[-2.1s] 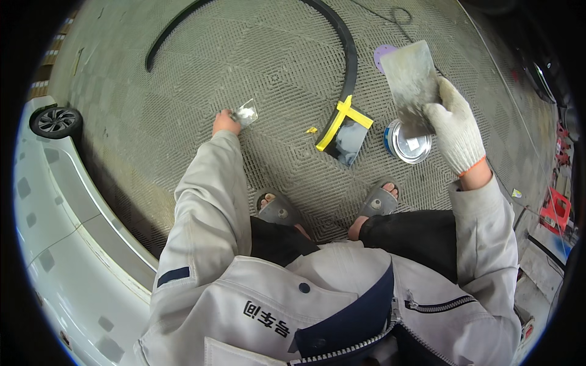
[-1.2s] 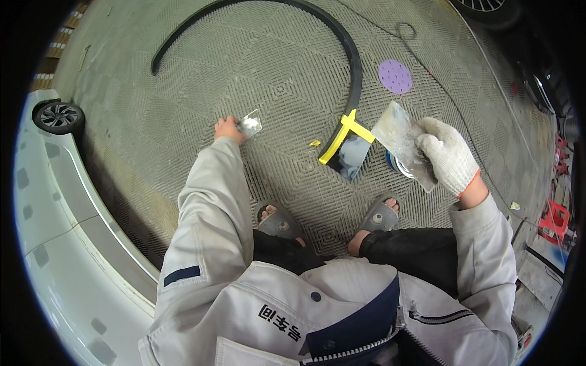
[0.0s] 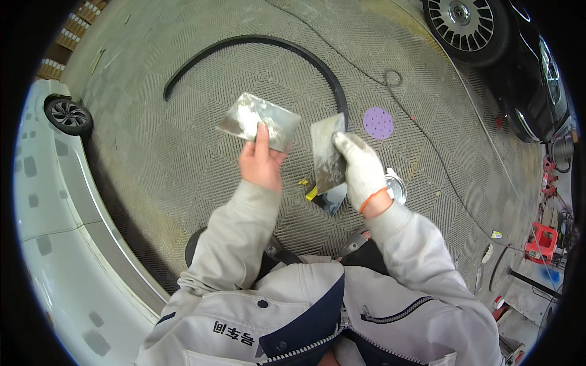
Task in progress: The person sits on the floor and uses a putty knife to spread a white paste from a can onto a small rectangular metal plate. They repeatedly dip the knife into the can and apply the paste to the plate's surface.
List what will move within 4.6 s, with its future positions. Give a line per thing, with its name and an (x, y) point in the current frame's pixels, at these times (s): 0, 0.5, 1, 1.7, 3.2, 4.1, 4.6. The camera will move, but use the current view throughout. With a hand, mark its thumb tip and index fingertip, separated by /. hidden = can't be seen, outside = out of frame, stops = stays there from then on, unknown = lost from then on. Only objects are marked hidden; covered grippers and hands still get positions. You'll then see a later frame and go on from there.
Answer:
large metal putty scraper: (329, 153) (331, 165) (327, 170) (335, 169) (340, 178) (337, 178) (342, 165)
metal putty scraper with rusty corner: (259, 123) (283, 145) (282, 154) (295, 165) (296, 163) (300, 173) (296, 159)
left hand: (263, 126)/(269, 122) (303, 143)/(295, 132) (305, 152)/(304, 149) (317, 165)/(317, 162) (321, 173)/(318, 161) (318, 186)/(319, 179) (319, 172)/(317, 163)
right hand: (338, 135)/(332, 134) (333, 149)/(332, 152) (330, 152)/(329, 152) (338, 158)/(339, 155) (341, 162)/(340, 159) (339, 169)/(337, 165) (348, 160)/(348, 153)

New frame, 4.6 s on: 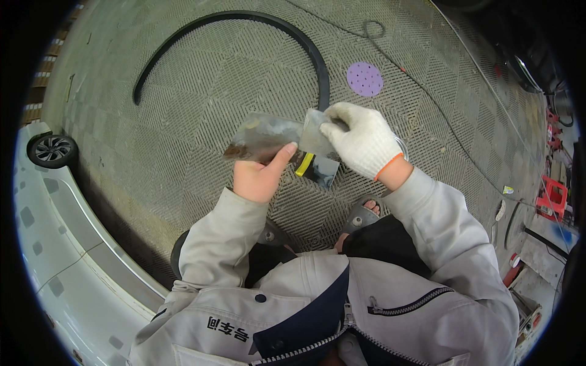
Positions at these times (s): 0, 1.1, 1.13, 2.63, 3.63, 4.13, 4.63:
large metal putty scraper: (320, 135) (315, 148) (315, 148) (321, 157) (319, 151) (321, 155) (317, 158)
metal putty scraper with rusty corner: (264, 139) (256, 166) (256, 166) (255, 159) (261, 155) (267, 157) (269, 168)
left hand: (293, 149)/(291, 138) (293, 153)/(292, 141) (293, 154)/(292, 140) (294, 153)/(287, 138) (299, 157)/(294, 139) (294, 156)/(292, 145) (299, 167)/(299, 156)
right hand: (326, 128)/(327, 120) (315, 138)/(313, 129) (315, 138)/(313, 129) (317, 136)/(315, 131) (321, 137)/(317, 129) (320, 137)/(321, 128) (320, 144)/(316, 136)

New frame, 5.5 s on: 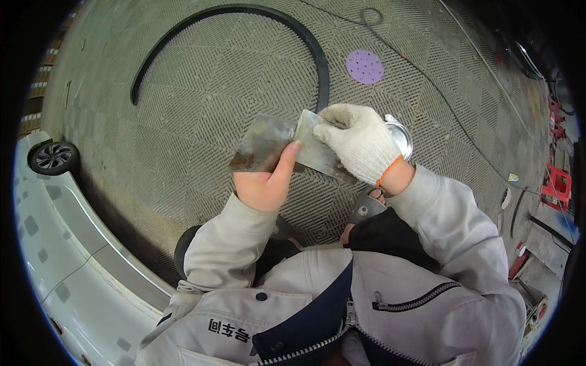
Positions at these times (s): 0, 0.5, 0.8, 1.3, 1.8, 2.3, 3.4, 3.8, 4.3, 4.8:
large metal putty scraper: (322, 146) (315, 152) (309, 154) (316, 144) (320, 148) (304, 155) (318, 146) (313, 151) (320, 137) (326, 137)
metal putty scraper with rusty corner: (264, 145) (273, 155) (274, 154) (266, 141) (275, 152) (282, 160) (281, 155) (286, 160) (286, 145) (282, 157)
left hand: (297, 150)/(294, 139) (301, 161)/(299, 156) (298, 165)/(300, 159) (294, 151)/(293, 138) (297, 161)/(297, 154) (298, 169)/(300, 160) (299, 156)/(294, 139) (302, 160)/(300, 148) (302, 155)/(298, 137) (281, 142)/(298, 156)
right hand: (319, 129)/(318, 121) (319, 138)/(315, 134) (317, 148)/(316, 144) (320, 127)/(318, 122) (322, 133)/(319, 128) (318, 151)/(318, 147) (321, 130)/(318, 125) (320, 136)/(314, 132) (324, 124)/(323, 119) (330, 117)/(327, 111)

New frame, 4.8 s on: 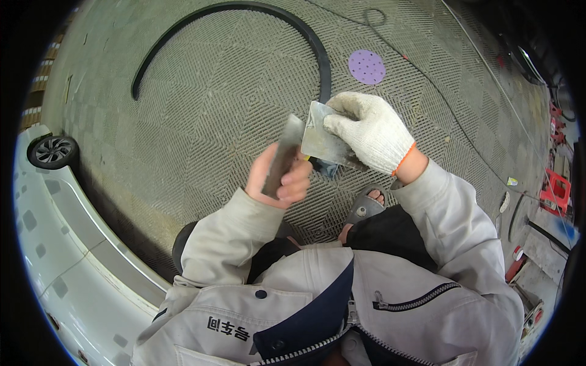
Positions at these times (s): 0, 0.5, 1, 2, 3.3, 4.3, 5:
large metal putty scraper: (327, 136) (320, 141) (308, 160) (302, 165) (315, 139) (313, 126) (323, 132)
metal putty scraper with rusty corner: (283, 156) (295, 177) (288, 180) (283, 184) (281, 145) (264, 124) (262, 123)
left hand: (282, 141)/(299, 155) (302, 150)/(313, 172) (297, 150)/(308, 167) (299, 149)/(308, 169) (271, 130)/(287, 133) (257, 116)/(256, 112) (254, 117)/(254, 112)
right hand: (332, 117)/(329, 110) (322, 128)/(317, 122) (313, 140)/(310, 136) (310, 145)/(305, 140) (322, 126)/(319, 118) (322, 123)/(316, 119) (323, 119)/(322, 112)

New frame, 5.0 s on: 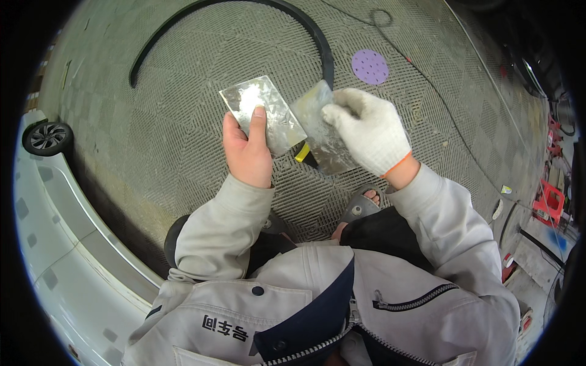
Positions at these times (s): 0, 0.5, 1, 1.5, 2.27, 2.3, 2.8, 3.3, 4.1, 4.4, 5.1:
large metal putty scraper: (327, 128) (318, 137) (330, 153) (328, 152) (328, 154) (327, 154) (326, 156) (324, 149) (342, 133) (361, 151) (342, 142)
metal putty scraper with rusty corner: (264, 116) (264, 116) (259, 116) (269, 118) (250, 113) (250, 112) (251, 113) (252, 114) (252, 114) (255, 110) (284, 103)
left hand: (256, 109)/(256, 104) (258, 109)/(257, 103) (252, 112)/(253, 100) (262, 112)/(265, 103) (237, 109)/(244, 110) (237, 109)/(244, 110) (237, 110)/(245, 109) (238, 110)/(244, 109) (238, 111)/(246, 109) (250, 111)/(255, 110) (294, 123)/(292, 110)
right hand: (328, 115)/(326, 108) (325, 126)/(324, 121) (322, 128)/(324, 129) (321, 124)/(322, 124) (320, 127)/(320, 127) (319, 127)/(319, 127) (319, 130)/(314, 123) (323, 129)/(312, 115) (323, 100)/(308, 118) (330, 102)/(314, 98) (325, 118)/(323, 102)

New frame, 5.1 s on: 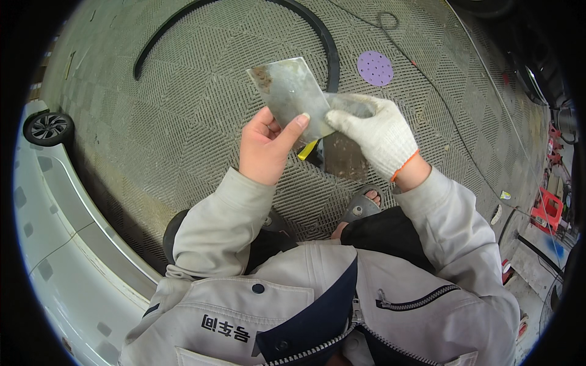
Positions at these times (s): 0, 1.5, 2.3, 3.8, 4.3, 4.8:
metal putty scraper with rusty corner: (292, 99) (298, 96) (297, 98) (304, 107) (299, 108) (288, 119)
left hand: (301, 119)/(299, 106) (259, 109)/(257, 112) (271, 108)/(272, 105) (293, 119)/(289, 118) (292, 115)/(283, 118) (292, 117)/(289, 110)
right hand: (333, 114)/(330, 99) (332, 114)/(330, 98) (332, 116)/(329, 99) (337, 132)/(335, 103) (344, 116)/(333, 94) (324, 123)/(316, 99)

